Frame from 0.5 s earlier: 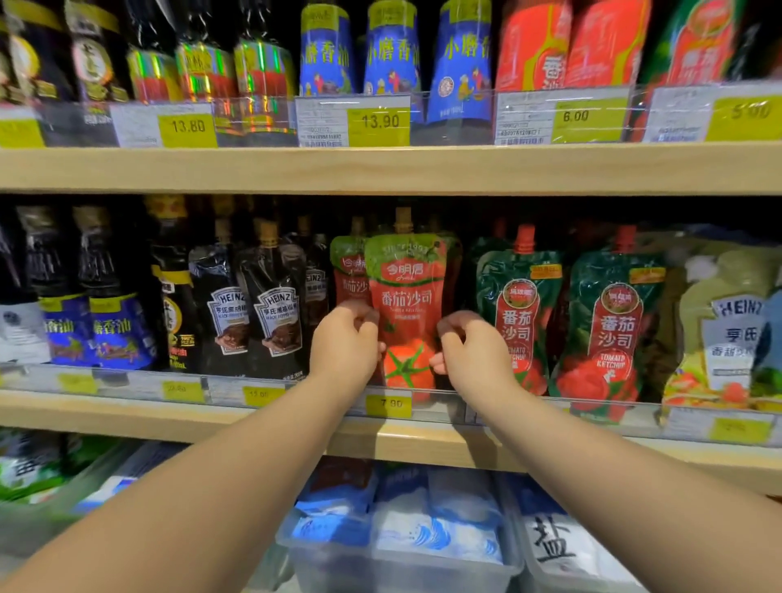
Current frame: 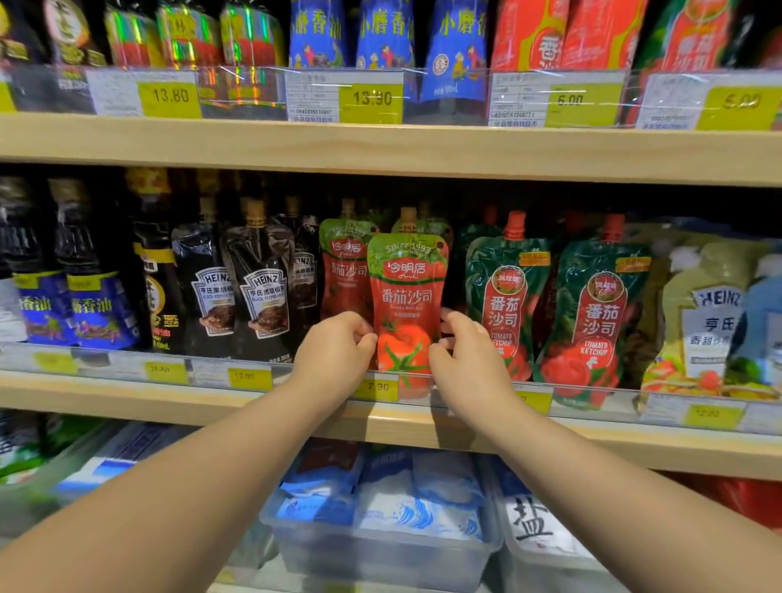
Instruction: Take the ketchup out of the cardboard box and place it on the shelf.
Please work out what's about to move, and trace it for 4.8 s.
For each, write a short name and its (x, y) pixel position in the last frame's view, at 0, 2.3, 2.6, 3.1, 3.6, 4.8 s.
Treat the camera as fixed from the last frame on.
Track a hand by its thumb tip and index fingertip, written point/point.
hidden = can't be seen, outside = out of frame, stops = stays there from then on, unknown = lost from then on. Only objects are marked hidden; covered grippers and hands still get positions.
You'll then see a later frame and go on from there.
red ketchup pouch with green top: (407, 306) hidden hidden (427, 306) stops
red ketchup pouch with green top: hidden outside outside (111, 565) (284, 385) (343, 300)
left hand: (372, 328)/(372, 337) outside outside (54, 557)/(49, 577) (243, 364)/(241, 388) (318, 334)/(310, 326)
right hand: (434, 336)/(437, 303) outside outside (160, 548)/(148, 564) (325, 384)/(319, 408) (377, 333)/(377, 314)

